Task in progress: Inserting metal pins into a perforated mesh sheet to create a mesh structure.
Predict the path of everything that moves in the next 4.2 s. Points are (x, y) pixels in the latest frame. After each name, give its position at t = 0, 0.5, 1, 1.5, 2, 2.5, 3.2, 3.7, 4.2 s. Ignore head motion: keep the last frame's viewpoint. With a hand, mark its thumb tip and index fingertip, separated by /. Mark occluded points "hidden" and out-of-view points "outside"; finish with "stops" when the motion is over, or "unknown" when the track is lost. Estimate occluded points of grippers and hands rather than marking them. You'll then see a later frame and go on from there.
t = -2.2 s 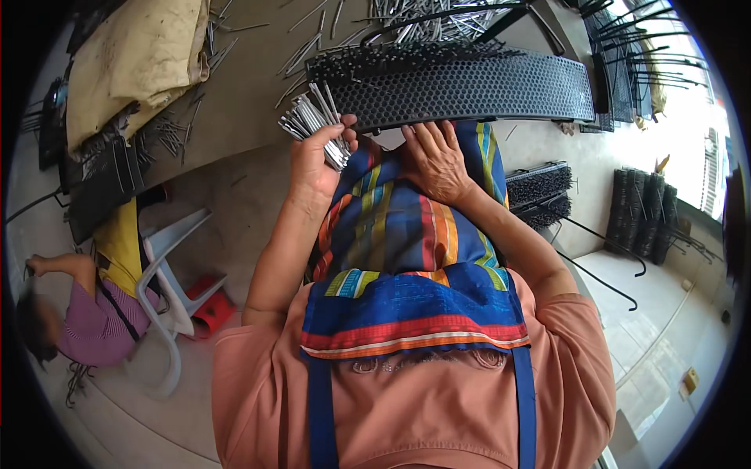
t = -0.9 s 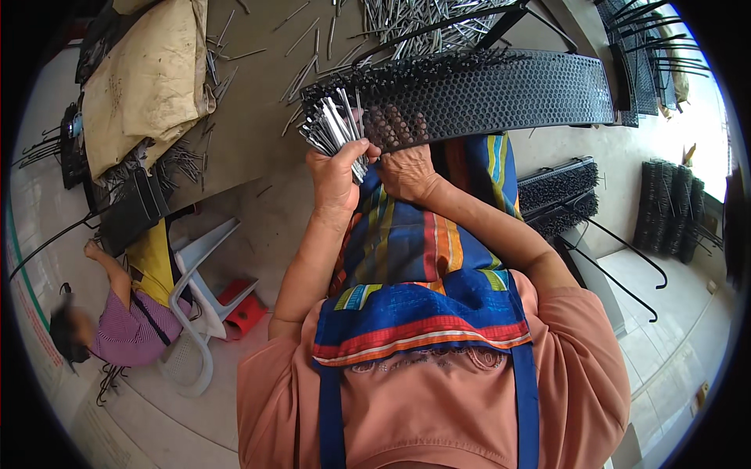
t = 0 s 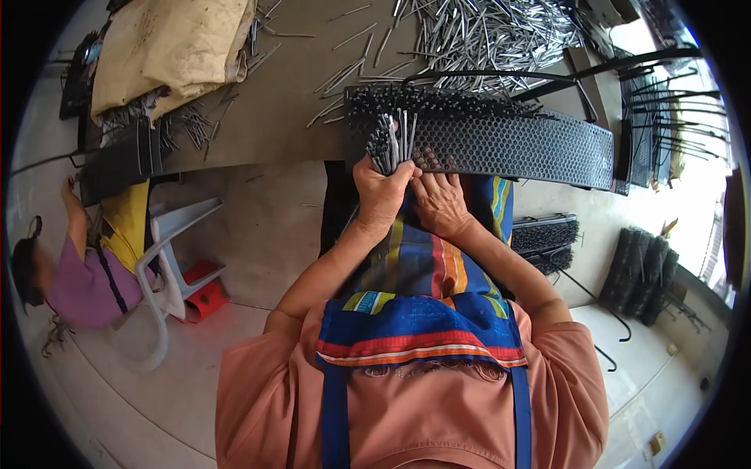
bundle of metal pins: (391, 143) (381, 146) (413, 142) (418, 146) (426, 151) (430, 148) (437, 154) (441, 158) (445, 161)
left hand: (406, 158)/(403, 136) (399, 168)/(393, 136) (409, 161)/(404, 125) (412, 165)/(410, 145) (414, 173)/(406, 157) (414, 169)/(406, 150) (418, 172)/(411, 147) stops
right hand: (413, 198)/(408, 164) (396, 183)/(398, 140) (390, 182)/(397, 138) (392, 192)/(398, 144) (396, 185)/(403, 142) (415, 194)/(412, 157) (399, 104)/(395, 99) stops

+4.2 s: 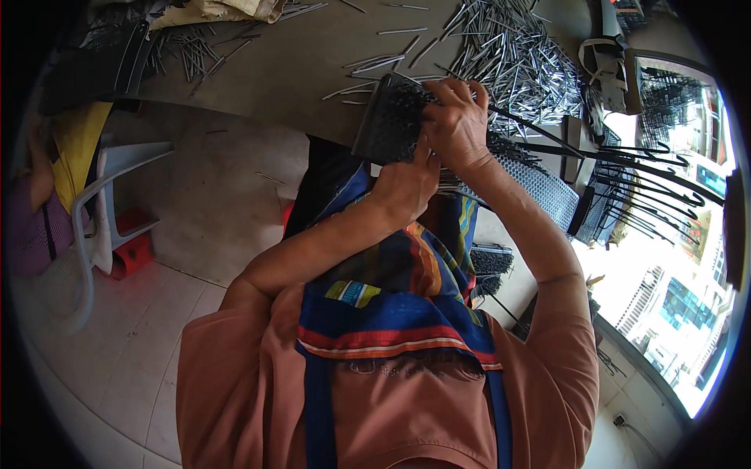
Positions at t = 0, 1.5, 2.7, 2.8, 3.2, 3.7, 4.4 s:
bundle of metal pins: (447, 182) (421, 173) (425, 163) (424, 163) (417, 161) (413, 161) (426, 156)
left hand: (419, 184)/(425, 159) (393, 172)/(402, 159) (408, 164)/(414, 150) (401, 162)/(408, 150) (395, 154)/(402, 149) (401, 161)/(409, 149) (392, 156)/(409, 144)
right hand: (431, 121)/(431, 116) (411, 223)/(426, 198) (385, 182)/(398, 143) (386, 180)/(398, 143) (381, 175)/(397, 140) (379, 181)/(397, 139) (385, 179)/(402, 136)

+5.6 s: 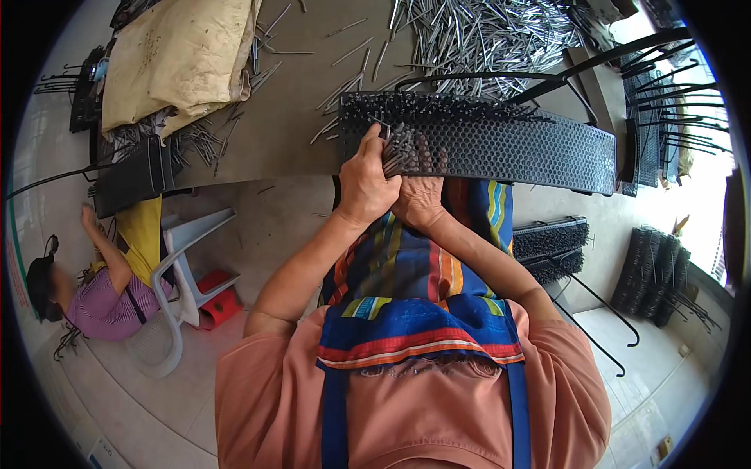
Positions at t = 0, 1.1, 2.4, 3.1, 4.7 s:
bundle of metal pins: (399, 151) (375, 152) (395, 154) (354, 177) (384, 190)
left hand: (390, 165)/(385, 140) (391, 180)/(388, 143) (402, 174)/(382, 127) (375, 193)/(375, 167) (406, 206)/(408, 188)
right hand: (391, 187)/(391, 143) (430, 144)/(427, 138) (389, 114)/(388, 110) (386, 115)/(382, 105) (408, 175)/(408, 175)

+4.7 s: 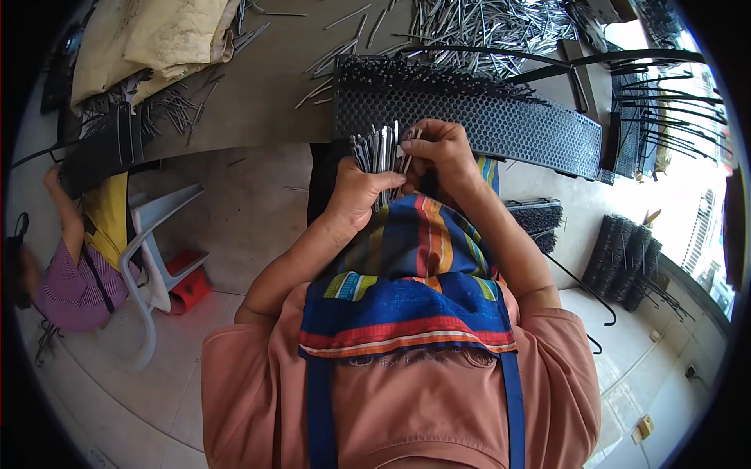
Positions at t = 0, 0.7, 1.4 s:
right hand: (405, 143)/(404, 143) (423, 89)/(423, 82) (404, 86)/(405, 77)

